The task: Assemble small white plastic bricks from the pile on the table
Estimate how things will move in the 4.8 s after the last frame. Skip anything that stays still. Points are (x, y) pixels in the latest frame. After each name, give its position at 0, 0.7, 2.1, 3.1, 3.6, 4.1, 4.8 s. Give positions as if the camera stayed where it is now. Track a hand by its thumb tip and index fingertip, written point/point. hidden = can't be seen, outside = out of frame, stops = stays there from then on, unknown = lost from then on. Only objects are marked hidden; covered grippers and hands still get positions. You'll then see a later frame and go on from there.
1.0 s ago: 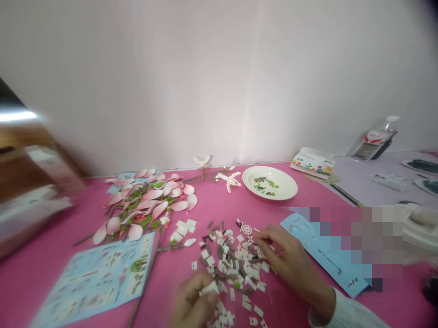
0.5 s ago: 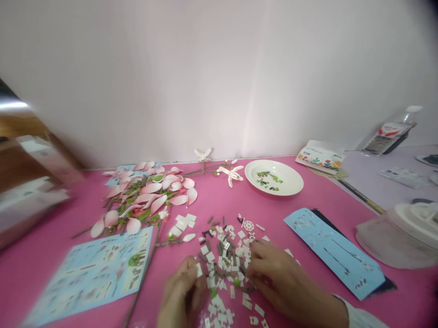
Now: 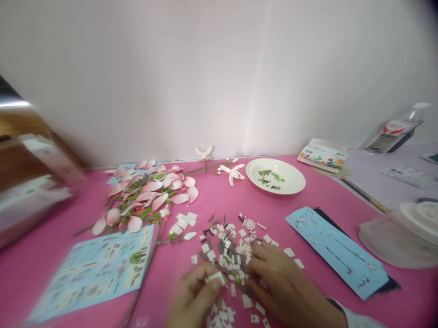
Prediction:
white brick assembly: (216, 278) (220, 276) (233, 305) (231, 320) (212, 265) stops
left hand: (223, 275)/(219, 290) (227, 274)/(222, 289) (241, 310)/(242, 317) unknown
right hand: (251, 274)/(256, 286) (247, 278)/(249, 285) (241, 307)/(248, 310) (237, 315)/(248, 324) (248, 273)/(236, 285) (245, 273)/(247, 286) (239, 275)/(239, 291)

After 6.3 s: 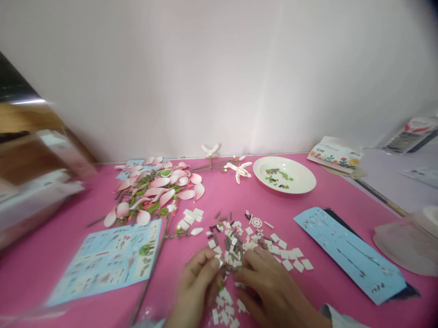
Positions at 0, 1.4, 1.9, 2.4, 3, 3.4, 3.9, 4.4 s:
white brick assembly: (219, 260) (221, 262) (225, 264) (235, 280) (236, 290) (237, 292) (236, 296) (236, 298)
tiny white clip brick: hidden hidden (247, 274) (248, 281) (245, 293) hidden hidden hidden
left hand: (224, 257)/(216, 271) (227, 258)/(220, 274) (229, 261)/(224, 278) (243, 285)/(241, 288) (246, 297)/(240, 301) (247, 297)/(238, 306) (239, 302)/(236, 308) (237, 306)/(235, 312)
right hand: (244, 282)/(244, 294) (252, 287)/(258, 302) (250, 272)/(254, 283) (246, 280)/(248, 282) (243, 294)/(252, 294) (246, 295)/(256, 300) (242, 299)/(255, 304) (241, 297)/(252, 306)

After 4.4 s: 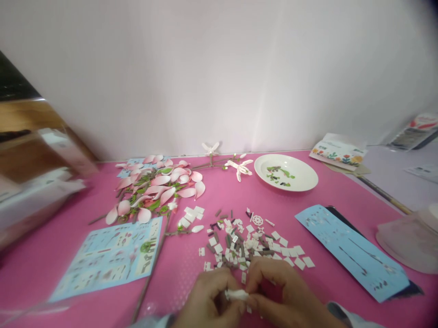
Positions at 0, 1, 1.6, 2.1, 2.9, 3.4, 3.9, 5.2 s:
white brick assembly: (236, 294) (238, 297) (215, 263) (202, 242) (198, 272) (187, 280) hidden hidden
left hand: (237, 303)/(235, 309) (244, 301)/(236, 311) (218, 264)/(220, 264) (203, 241)/(205, 238) (192, 272)/(200, 280) (185, 279)/(195, 283) (201, 279)/(205, 286) (207, 272)/(216, 282)
right hand: (241, 294)/(253, 303) (244, 296)/(256, 303) (251, 269)/(252, 282) (234, 312)/(232, 322) (247, 287)/(245, 309) (246, 285)/(245, 307) (245, 283)/(244, 307) (248, 268)/(241, 282)

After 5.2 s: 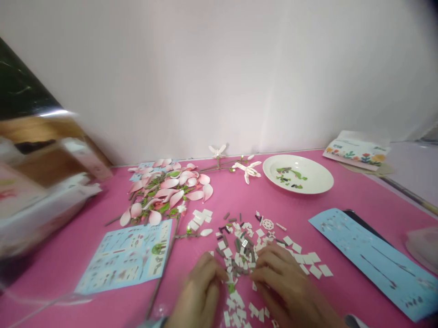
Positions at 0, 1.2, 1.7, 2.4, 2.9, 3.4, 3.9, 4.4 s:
small white plate brick: hidden hidden hidden (248, 293) (241, 291) (246, 296) (251, 303) (251, 300)
small white connector brick: hidden hidden hidden (260, 294) (262, 285) (264, 294) (259, 304) hidden
left hand: (217, 277)/(226, 288) (220, 275)/(226, 281) (221, 274)/(223, 283) (255, 290)/(254, 304) (250, 308)/(256, 281) (245, 300)/(249, 289) (255, 325)/(254, 297) (256, 314)/(255, 289)
right hand: (259, 275)/(252, 290) (260, 279)/(255, 296) (260, 280)/(256, 298) (262, 291)/(265, 303) (267, 281)/(270, 291) (273, 292)/(269, 301) (262, 309)/(262, 317) (262, 311)/(257, 316)

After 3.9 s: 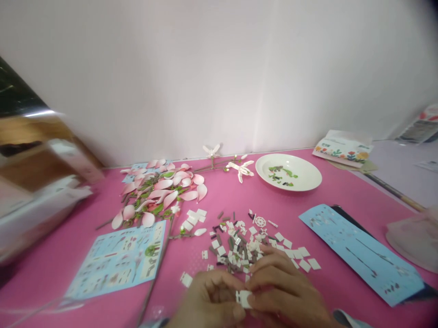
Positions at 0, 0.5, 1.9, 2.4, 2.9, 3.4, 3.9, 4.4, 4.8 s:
left hand: (245, 319)/(246, 292) (246, 308)/(247, 284) (245, 312)/(244, 294) (248, 309)/(243, 292) (249, 313)/(244, 300) (247, 303)/(245, 288) (250, 312)/(244, 297) (248, 310)/(245, 300) (247, 305)/(243, 298)
right hand: (252, 303)/(252, 311) (252, 305)/(248, 311) (249, 298)/(245, 309) (249, 294)/(245, 306) (253, 288)/(256, 305) (259, 288)/(256, 304) (254, 288)/(258, 308) (256, 297)/(262, 317) (252, 295)/(259, 315)

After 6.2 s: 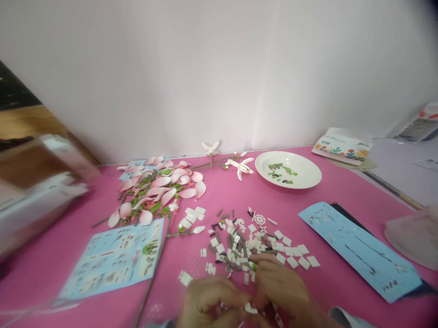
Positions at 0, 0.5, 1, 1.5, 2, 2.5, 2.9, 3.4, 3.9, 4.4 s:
small white plate brick: (248, 307) (245, 304) (229, 282) (230, 275) (234, 281) (239, 295) stops
flat white tile brick: hidden hidden hidden (281, 257) (271, 255) (249, 296) (250, 296) (251, 301) stops
left hand: (246, 313)/(251, 310) (245, 308)/(245, 306) (233, 282)/(232, 284) (234, 277)/(231, 275) (237, 283)/(235, 281) (245, 301)/(244, 294) (245, 301)/(241, 299) (247, 304)/(241, 302) (247, 302)/(240, 302) (246, 299)/(240, 297)
right hand: (258, 295)/(264, 317) (251, 296)/(259, 321) (259, 274)/(254, 284) (289, 258)/(287, 266) (279, 259)/(282, 268) (247, 300)/(258, 297) (246, 311)/(252, 299) (248, 314)/(256, 308) (246, 305)/(255, 312) (250, 299)/(262, 312)

